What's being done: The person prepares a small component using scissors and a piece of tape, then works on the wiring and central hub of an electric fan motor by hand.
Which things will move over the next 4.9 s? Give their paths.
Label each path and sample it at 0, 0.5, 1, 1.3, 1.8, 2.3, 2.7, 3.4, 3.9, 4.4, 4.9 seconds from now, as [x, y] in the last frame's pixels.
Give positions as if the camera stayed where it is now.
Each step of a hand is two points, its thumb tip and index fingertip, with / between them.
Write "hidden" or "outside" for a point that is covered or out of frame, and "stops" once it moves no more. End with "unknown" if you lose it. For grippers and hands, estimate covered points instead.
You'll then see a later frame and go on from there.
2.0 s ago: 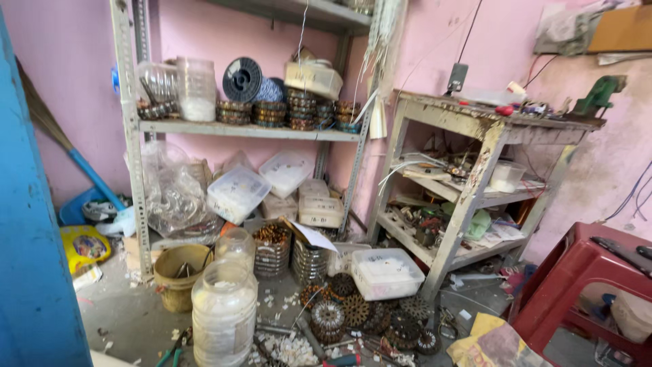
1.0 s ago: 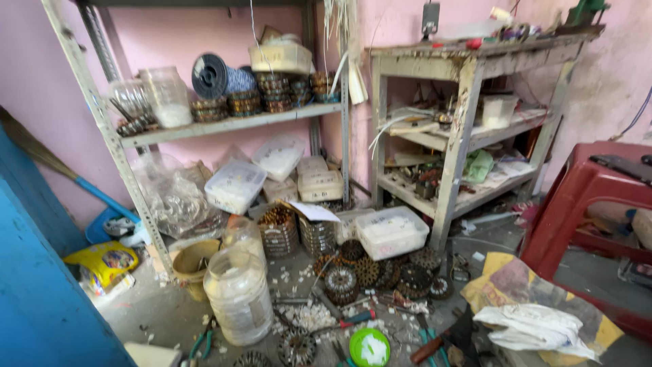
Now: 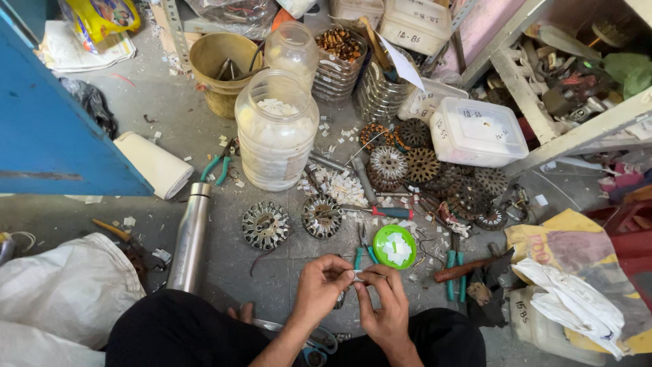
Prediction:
small white insulation piece: [357, 275] [365, 280] [355, 279] [365, 287] [366, 291] [366, 289] [369, 288] [370, 296] [366, 302] [358, 283] [347, 292]
left hand: [353, 274]/[352, 271] [361, 280]/[359, 274] [342, 285]/[341, 278] [358, 291]/[356, 283] [363, 297]/[359, 294] [368, 296]/[367, 292] [367, 292]/[366, 286] [368, 298]/[366, 294] [363, 304]/[357, 300] [349, 273]/[336, 270] [337, 285]/[336, 291]
right hand: [359, 283]/[363, 271] [370, 285]/[371, 281] [372, 288]/[372, 285] [370, 289]/[370, 287] [367, 293]/[369, 294] [373, 294]/[376, 291] [375, 295]/[373, 288] [375, 296]/[378, 297] [369, 302]/[371, 299] [362, 292]/[364, 279] [353, 293]/[352, 286]

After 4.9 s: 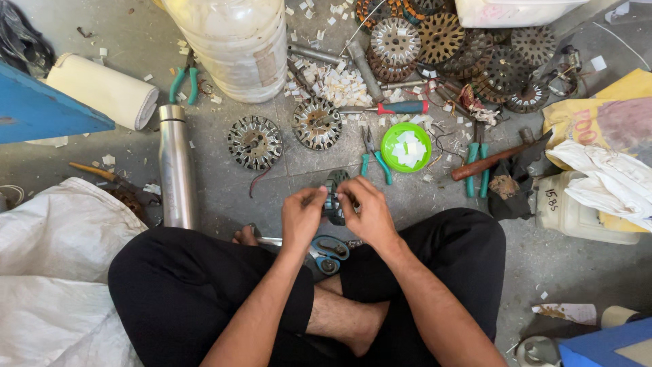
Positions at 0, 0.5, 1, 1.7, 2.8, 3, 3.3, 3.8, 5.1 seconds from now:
blue-handled scissors: [318, 251] [318, 251] [318, 251] [318, 251] [318, 251] [318, 251] [318, 251] [308, 257] [332, 253]
small white insulation piece: hidden hidden hidden hidden [361, 193] [368, 194] [350, 181] [313, 175] [283, 177]
left hand: [326, 189]/[326, 194] [327, 190]/[324, 189] [334, 193]/[324, 193] [337, 184]/[328, 175] [355, 190]/[358, 190] [364, 195]/[364, 190] [348, 183]/[343, 180] [309, 177]/[312, 163] [284, 181]/[278, 171]
right hand: [342, 196]/[340, 189] [344, 199]/[344, 193] [355, 189]/[356, 183] [390, 161]/[395, 154] [366, 199]/[367, 195] [372, 191]/[377, 190] [352, 209]/[356, 205] [328, 266]/[322, 248] [339, 288]/[334, 273]

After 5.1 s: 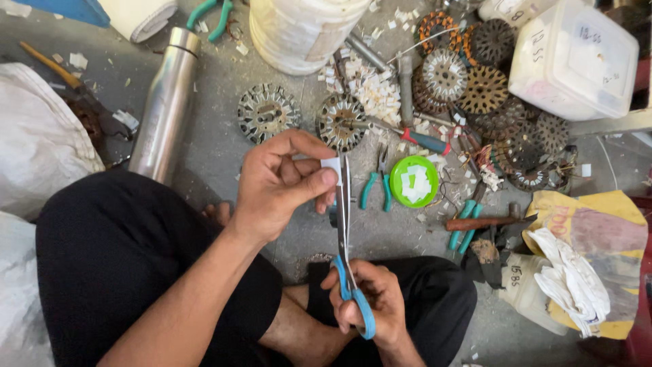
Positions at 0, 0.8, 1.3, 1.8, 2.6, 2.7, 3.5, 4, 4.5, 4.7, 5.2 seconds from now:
blue-handled scissors: [345, 267] [349, 268] [350, 267] [352, 252] [300, 246] [299, 231] [369, 252] [343, 261] [345, 257] [347, 258] [349, 263]
left hand: [330, 173]/[327, 159] [328, 177]/[323, 161] [327, 178]/[323, 163] [324, 178]/[329, 157] [345, 179]/[343, 175] [349, 176]/[348, 171] [319, 173]/[318, 156] [325, 175]/[321, 161] stops
right hand: [345, 310]/[329, 283] [351, 314]/[338, 290] [354, 313]/[341, 291] [335, 289]/[341, 278] [314, 265]/[314, 246] [312, 249]/[314, 232] [383, 299]/[346, 264] [344, 301]/[327, 274] [345, 304]/[330, 275] [351, 306]/[333, 277] [359, 310]/[338, 283]

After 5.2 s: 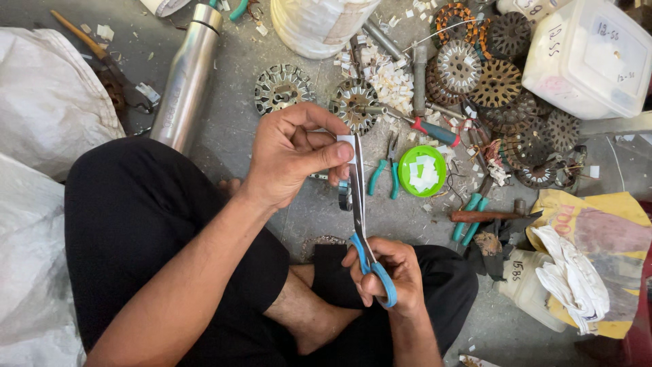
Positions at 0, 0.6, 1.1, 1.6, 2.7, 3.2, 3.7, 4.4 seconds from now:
blue-handled scissors: [362, 240] [361, 243] [359, 237] [313, 240] stops
small white insulation piece: [346, 147] [346, 151] [343, 149] [372, 169] [391, 189] [387, 201] [387, 201] [393, 206]
left hand: [343, 148]/[342, 135] [343, 152]/[343, 137] [338, 150]/[336, 132] [366, 168]/[371, 155] [387, 192]/[385, 181] [389, 199]/[392, 192] [379, 194]/[381, 189] [387, 206]/[388, 199]
right hand: [370, 282]/[349, 260] [373, 286]/[348, 266] [351, 275]/[346, 258] [350, 219]/[356, 213] [389, 201]/[390, 193] [389, 205]/[393, 198] [392, 203]/[399, 198] [391, 211]/[397, 205]

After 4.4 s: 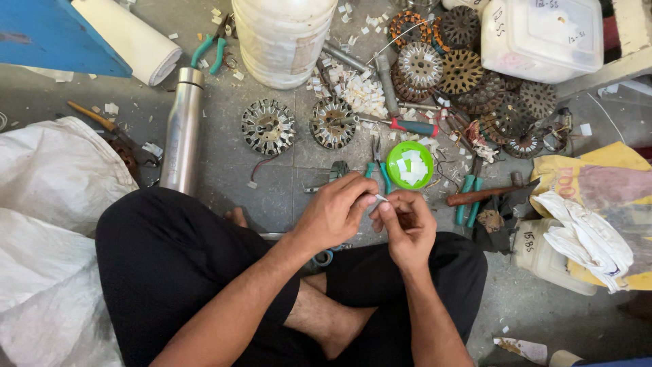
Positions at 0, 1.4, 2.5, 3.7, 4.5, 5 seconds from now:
small white insulation piece: [381, 199] [372, 198] [369, 203] [341, 191] hidden hidden
dark fan motor stator with shaft: [339, 178] [339, 178] [339, 178] [343, 196] [346, 197] [348, 202]
left hand: [372, 198]/[371, 192] [366, 193]/[363, 190] [366, 205]/[363, 204] [335, 183]/[332, 183] [343, 184]/[335, 182] [350, 192]/[340, 180]
right hand: [384, 205]/[389, 198] [380, 201]/[379, 197] [370, 206]/[373, 208] [350, 192]/[349, 186] [360, 189]/[359, 184] [399, 171]/[406, 163]

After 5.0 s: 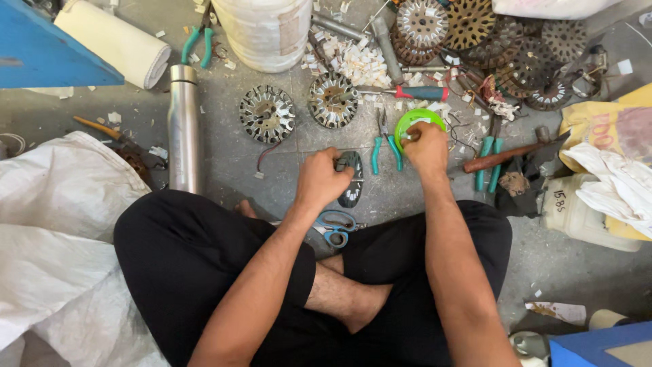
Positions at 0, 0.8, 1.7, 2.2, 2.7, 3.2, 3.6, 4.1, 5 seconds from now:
blue-handled scissors: [326, 227] [326, 227] [326, 227] [312, 238] [338, 217] [343, 230] stops
small white insulation piece: hidden hidden [371, 164] [330, 152] [276, 149] stops
dark fan motor stator with shaft: [349, 179] [335, 183] stops
left hand: [350, 168]/[340, 157] [361, 171]/[363, 161] [361, 168]/[357, 156] [328, 154]/[333, 138] [277, 157]/[276, 138] stops
right hand: [404, 141]/[411, 132] [405, 135]/[411, 131] [368, 160]/[373, 159] [318, 253]/[314, 228] [329, 248]/[333, 228] [336, 275]/[330, 249] [333, 271]/[329, 249] [336, 274]/[331, 250] [340, 271]/[337, 253]

